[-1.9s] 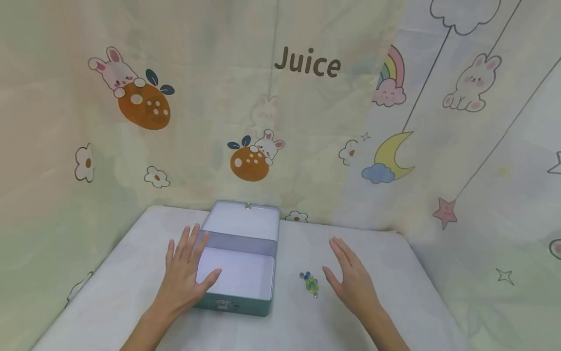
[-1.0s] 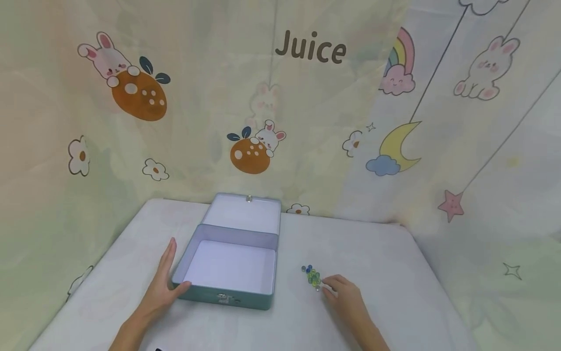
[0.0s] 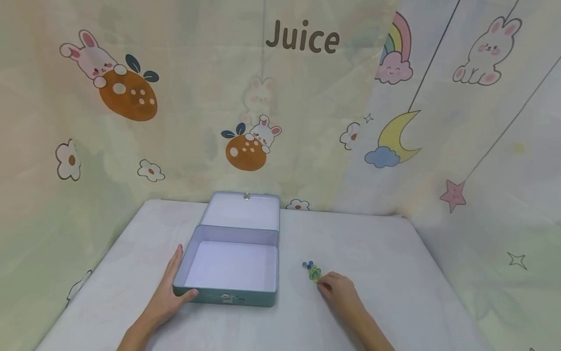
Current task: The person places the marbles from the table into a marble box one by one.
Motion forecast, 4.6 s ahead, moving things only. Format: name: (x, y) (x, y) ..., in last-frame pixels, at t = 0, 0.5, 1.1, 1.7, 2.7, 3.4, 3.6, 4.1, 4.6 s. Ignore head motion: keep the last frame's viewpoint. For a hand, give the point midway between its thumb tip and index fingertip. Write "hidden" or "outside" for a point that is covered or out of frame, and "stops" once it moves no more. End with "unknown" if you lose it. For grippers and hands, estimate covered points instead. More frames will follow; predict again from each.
clear glass marble: hidden hidden hidden (314, 282) (307, 275) (294, 262) (289, 258) (270, 257) (259, 253)
right hand: (320, 289) (318, 290) (318, 290) (316, 286) (309, 278) (295, 266) (290, 261) (271, 260) (259, 258)

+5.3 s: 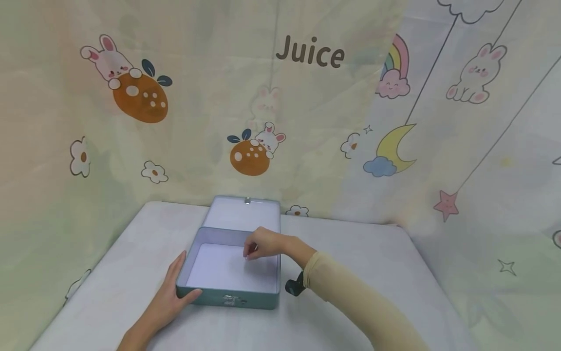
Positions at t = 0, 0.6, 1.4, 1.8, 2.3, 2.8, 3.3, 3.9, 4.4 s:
clear glass marble: (245, 257) (244, 266) (234, 266) (239, 265) stops
right hand: (247, 261) (247, 269) (237, 270) (235, 263) (272, 244) (319, 273) (323, 280) stops

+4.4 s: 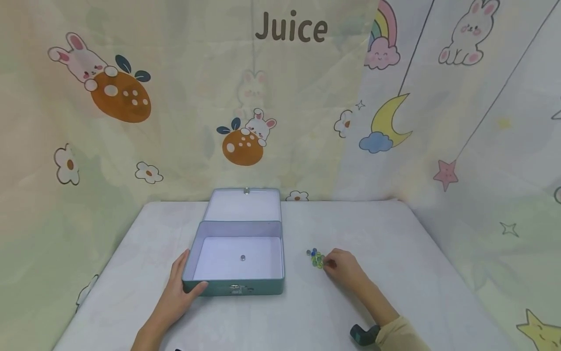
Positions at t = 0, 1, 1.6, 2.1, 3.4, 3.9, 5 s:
green glass marble: (325, 261) (317, 255) (299, 249) (270, 238) (226, 233) (222, 235) (230, 244)
right hand: (327, 269) (323, 258) (304, 250) (281, 241) (238, 247) (233, 252) (239, 243)

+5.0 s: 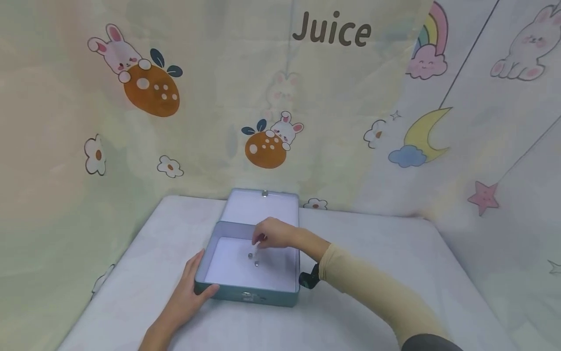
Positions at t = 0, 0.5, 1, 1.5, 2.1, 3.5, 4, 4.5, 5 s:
right hand: (256, 248) (312, 243) (341, 268) (344, 275) stops

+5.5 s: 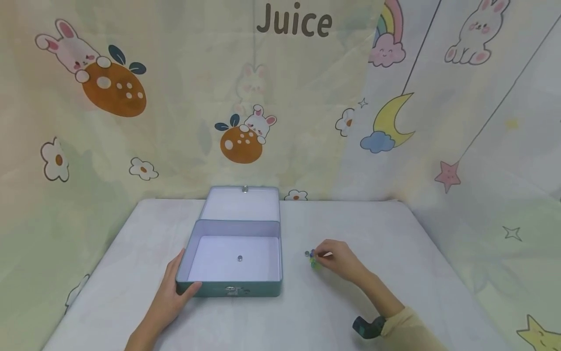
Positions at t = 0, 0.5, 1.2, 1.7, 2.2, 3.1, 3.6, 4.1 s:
green glass marble: (314, 253) (301, 252) (275, 239) (260, 241) (249, 246) (240, 251) stops
right hand: (317, 260) (305, 258) (277, 242) (264, 245) (256, 249) (248, 254) stops

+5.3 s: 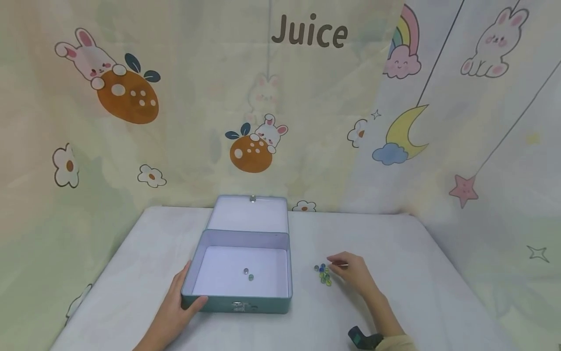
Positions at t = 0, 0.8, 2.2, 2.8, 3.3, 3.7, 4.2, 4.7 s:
pale glass marble: hidden hidden (327, 264) (328, 265) (328, 259) (325, 249) (306, 238) (273, 222)
right hand: (332, 265) (330, 266) (330, 266) (331, 268) (330, 263) (327, 253) (308, 241) (275, 227)

